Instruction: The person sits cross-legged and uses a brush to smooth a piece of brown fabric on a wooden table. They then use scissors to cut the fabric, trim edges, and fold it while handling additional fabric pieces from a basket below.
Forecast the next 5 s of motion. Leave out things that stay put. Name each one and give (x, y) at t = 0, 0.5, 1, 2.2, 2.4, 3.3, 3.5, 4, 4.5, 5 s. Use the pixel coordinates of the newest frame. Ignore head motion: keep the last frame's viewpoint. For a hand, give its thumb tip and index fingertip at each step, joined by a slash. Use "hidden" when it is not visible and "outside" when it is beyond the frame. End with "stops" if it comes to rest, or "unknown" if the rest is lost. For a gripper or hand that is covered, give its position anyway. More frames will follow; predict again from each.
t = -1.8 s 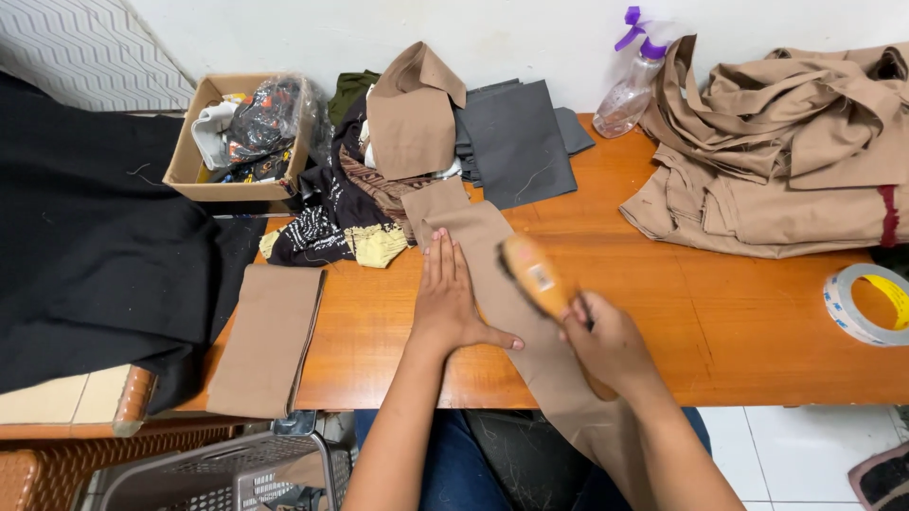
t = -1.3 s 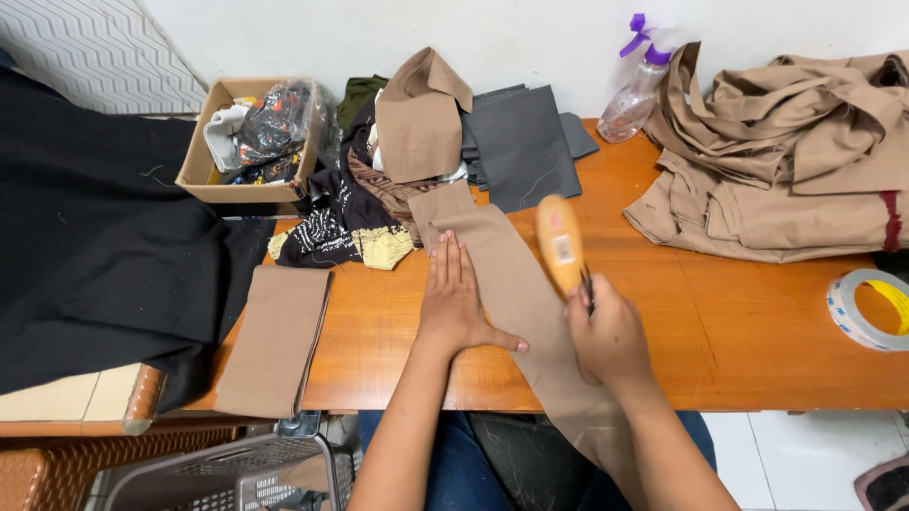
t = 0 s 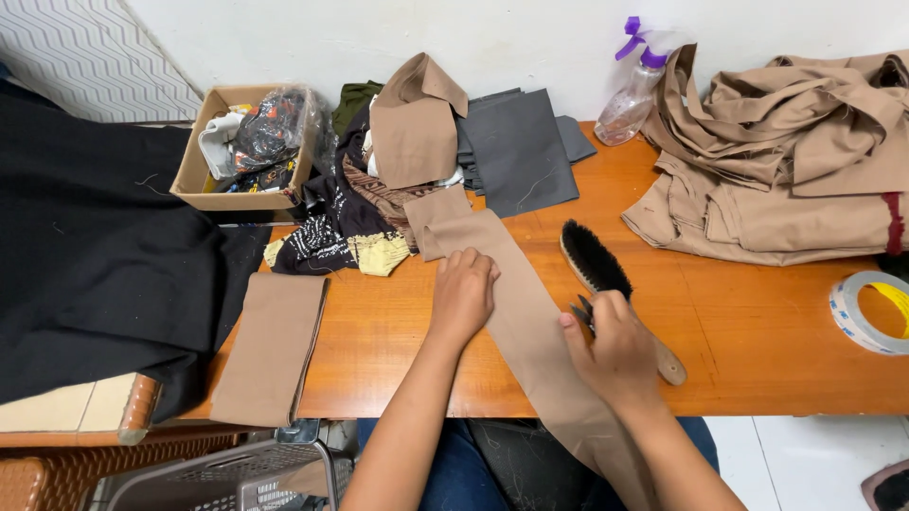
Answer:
wooden brush with black bristles: (616, 295) (656, 300) stops
long brown fabric strip: (535, 341) (536, 343) (534, 346) (540, 325) (543, 324) (552, 321) (552, 321) (544, 324) stops
small black thread snips: (584, 312) (513, 267) (502, 276) (562, 254) (557, 256) (578, 255) (583, 255) (562, 258) (551, 264) (553, 281)
left hand: (496, 274)/(489, 277) (486, 270)/(491, 259) (486, 271)/(490, 261) (465, 253)/(458, 263) (461, 254)/(446, 265) (511, 250)/(507, 269) (499, 264)/(510, 254) (507, 252)/(502, 230) (527, 251)/(493, 220) (526, 257)/(489, 227)
right hand: (564, 314)/(591, 322) (508, 279)/(506, 269) (514, 281)/(506, 276) (545, 259)/(552, 253) (541, 269)/(549, 254) (537, 266)/(544, 255) (537, 269)/(542, 251) (531, 269)/(534, 261) (550, 237)/(523, 258) (553, 251)/(540, 278)

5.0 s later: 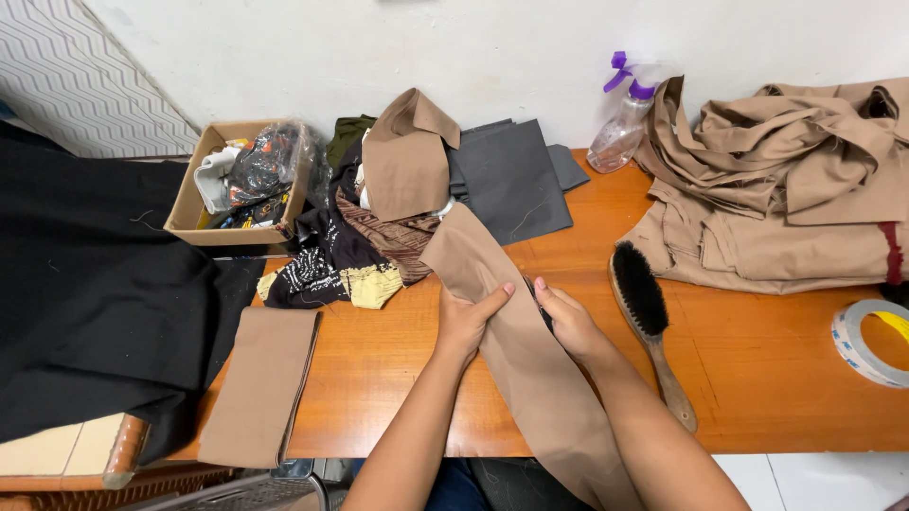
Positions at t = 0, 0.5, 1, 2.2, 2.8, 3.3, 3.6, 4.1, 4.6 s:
long brown fabric strip: (531, 358) (533, 358) (533, 358) (536, 361) (537, 361) (537, 362) (537, 360) (533, 361) (503, 353)
small black thread snips: (544, 312) (546, 313) hidden hidden (552, 319) (553, 319) (548, 300) (544, 292) (536, 319)
left hand: (516, 289)/(479, 258) (519, 288)/(484, 259) (522, 289)/(488, 259) (523, 288)/(491, 260) (526, 294)/(492, 261) (527, 293)/(494, 262) (532, 287)/(503, 257) (499, 267)/(480, 248) (402, 256)/(403, 246)
right hand: (544, 281)/(531, 309) (538, 276)/(519, 308) (535, 275)/(506, 301) (538, 273)/(509, 299) (543, 274)/(518, 298) (542, 269)/(508, 294) (549, 265)/(526, 293) (514, 308)/(520, 302) (514, 336)/(512, 332)

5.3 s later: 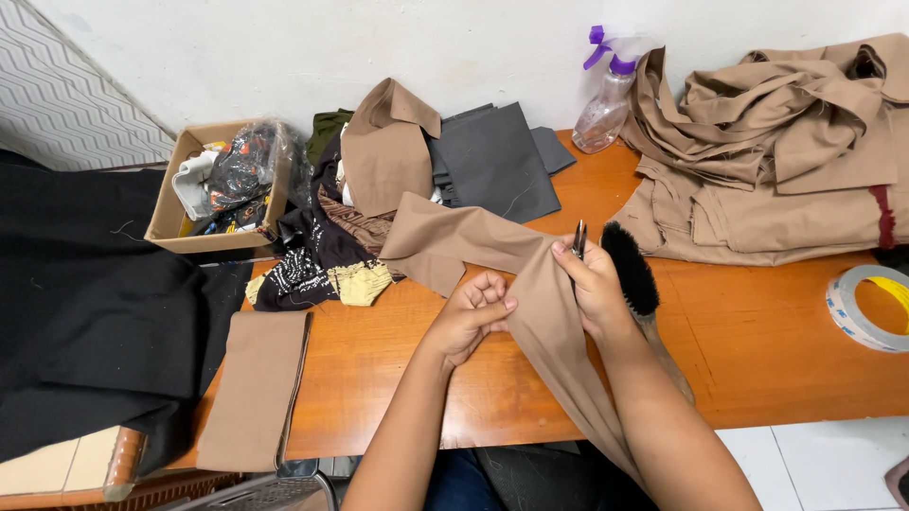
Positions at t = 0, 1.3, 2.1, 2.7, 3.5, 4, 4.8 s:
long brown fabric strip: (543, 305) (531, 306) (502, 317) (511, 318) (492, 322) (498, 281) (505, 276)
small black thread snips: (579, 241) (562, 257) (547, 282) (548, 277) (527, 300) (528, 238) (532, 265)
left hand: (512, 302)/(499, 293) (504, 291)/(514, 287) (426, 251)/(445, 236) (500, 286)/(482, 253) (430, 252)/(420, 230) (472, 212)/(460, 197) (500, 229)/(480, 206)
right hand: (555, 244)/(557, 245) (543, 263)/(540, 250) (519, 305)/(520, 293) (518, 300)/(522, 293) (527, 270)/(512, 300) (500, 253)/(505, 245) (537, 246)/(516, 252)

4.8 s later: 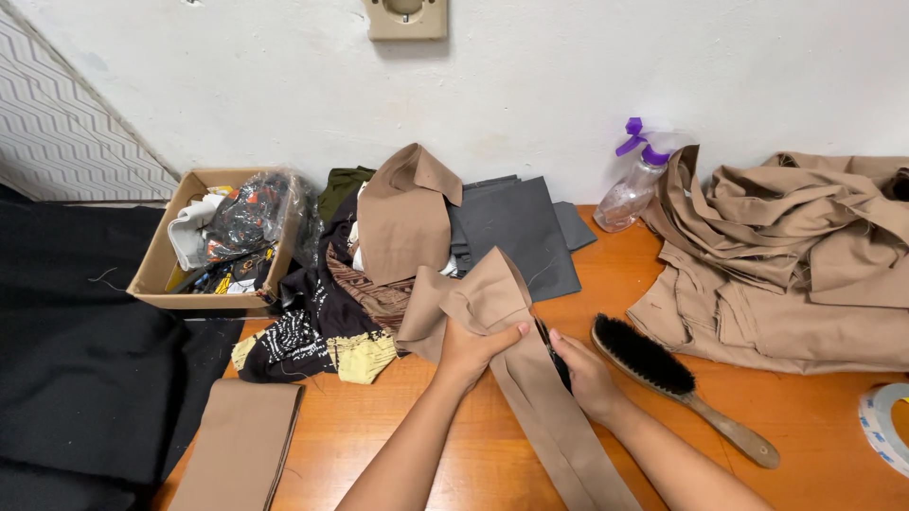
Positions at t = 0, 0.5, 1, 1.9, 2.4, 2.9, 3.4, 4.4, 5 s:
small black thread snips: (551, 351) (562, 364) (563, 367) (567, 372) stops
left hand: (528, 322)/(505, 291) (548, 327)/(506, 284) (551, 323)/(506, 283) (556, 323)/(511, 283) stops
right hand: (558, 332)/(533, 333) (555, 326)/(526, 345) (553, 324)/(523, 346) (554, 324)/(526, 346) (553, 321)/(518, 343) stops

